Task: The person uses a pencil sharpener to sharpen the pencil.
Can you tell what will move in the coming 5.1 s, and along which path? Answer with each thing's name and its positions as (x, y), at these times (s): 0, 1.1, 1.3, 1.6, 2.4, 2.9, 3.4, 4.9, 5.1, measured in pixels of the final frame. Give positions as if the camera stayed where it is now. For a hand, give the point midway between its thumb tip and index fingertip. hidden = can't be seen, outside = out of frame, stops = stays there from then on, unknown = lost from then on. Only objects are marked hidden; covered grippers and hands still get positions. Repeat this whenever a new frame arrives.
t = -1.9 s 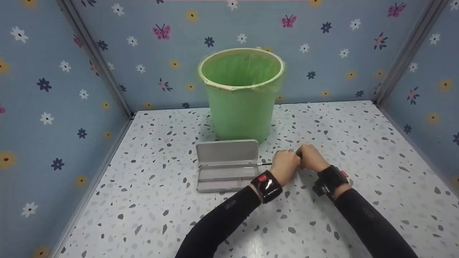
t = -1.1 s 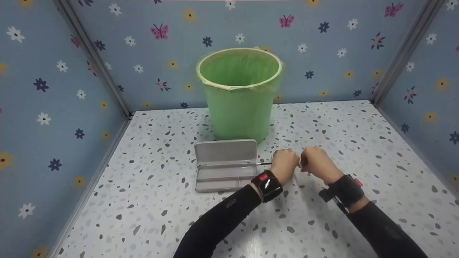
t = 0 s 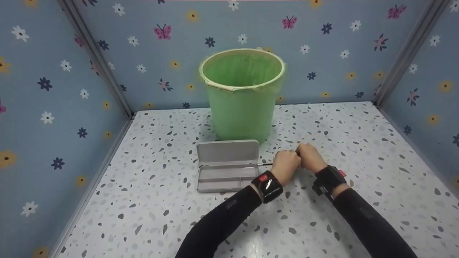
right hand: (294, 156) (299, 157) (298, 150) (296, 149) (298, 173) (299, 157) (295, 150) (299, 157) (297, 150)

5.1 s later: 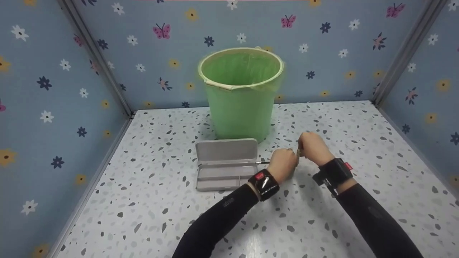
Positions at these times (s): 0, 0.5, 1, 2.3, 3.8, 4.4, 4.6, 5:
green hand-crank pencil sharpener: (295, 167) (294, 166) (291, 164) (282, 164) stops
left hand: (286, 157) (283, 157) (281, 160) (265, 161) (264, 160) stops
right hand: (296, 148) (293, 154) (293, 167) (273, 159) stops

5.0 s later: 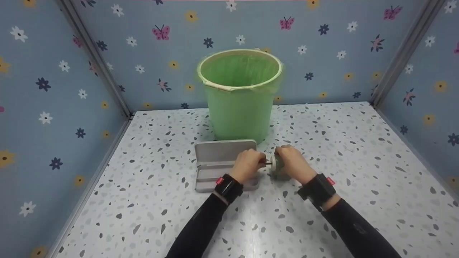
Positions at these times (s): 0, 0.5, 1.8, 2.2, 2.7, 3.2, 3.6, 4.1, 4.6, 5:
black pencil: (265, 163) (263, 164) (236, 162) (237, 159) (234, 157) (226, 164) (223, 169) (222, 174) (222, 174) (215, 175)
left hand: (260, 162) (259, 162) (230, 159) (230, 158) (228, 157) (220, 162) (215, 165) (215, 170) (212, 168) (195, 173)
right hand: (272, 161) (272, 161) (272, 162) (272, 161) (273, 160) (273, 160) (274, 160) (273, 160) (264, 158) (252, 174)

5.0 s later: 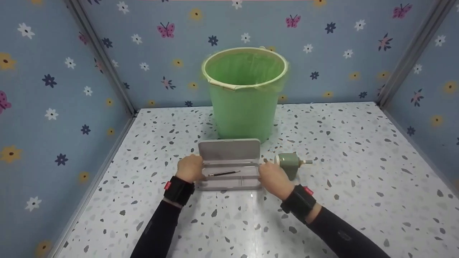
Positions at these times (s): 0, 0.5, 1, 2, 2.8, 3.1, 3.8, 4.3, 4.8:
green hand-crank pencil sharpener: (288, 165) (288, 165) (288, 165) (285, 165) (284, 163) (283, 159) (283, 156) (281, 158) (282, 165)
left hand: (199, 171) (189, 175) (194, 171) (275, 163) (275, 160) (274, 158) (275, 159) (270, 158) (271, 162)
right hand: (256, 173) (251, 176) (249, 177) (280, 155) (278, 158) (280, 152) (279, 146) (279, 147) (277, 160)

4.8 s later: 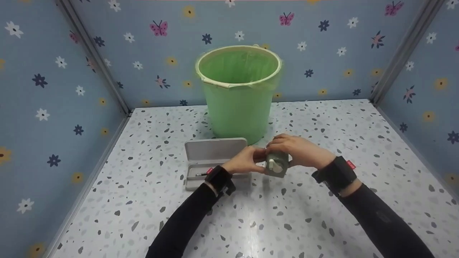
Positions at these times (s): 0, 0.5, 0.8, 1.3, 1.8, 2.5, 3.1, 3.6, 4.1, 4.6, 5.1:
green hand-crank pencil sharpener: (277, 163) (276, 158) (274, 153) (273, 148) (271, 147) (273, 147) (261, 146) (263, 148) (268, 151) stops
clear plastic shavings drawer: hidden hidden hidden hidden hidden hidden (291, 144) (293, 95) (271, 63) (256, 59) (247, 67)
left hand: (266, 160) (265, 158) (267, 154) (264, 149) (262, 148) (265, 149) (252, 148) (255, 150) (259, 153) stops
right hand: (272, 158) (269, 156) (270, 150) (268, 145) (270, 146) (271, 150) (291, 141) (294, 95) (272, 58) (252, 57) (245, 65)

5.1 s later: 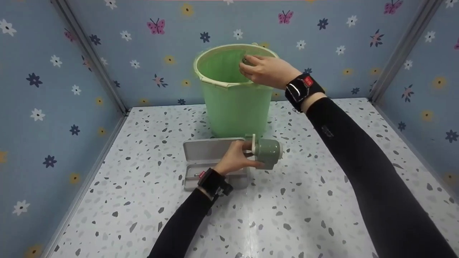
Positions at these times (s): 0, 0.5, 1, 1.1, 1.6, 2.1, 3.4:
clear plastic shavings drawer: (246, 66) (255, 56) (275, 60) (278, 69) (293, 127) (284, 153) hidden
right hand: (244, 64) (253, 53) (275, 59) (279, 69) (293, 123) (283, 151) (272, 147)

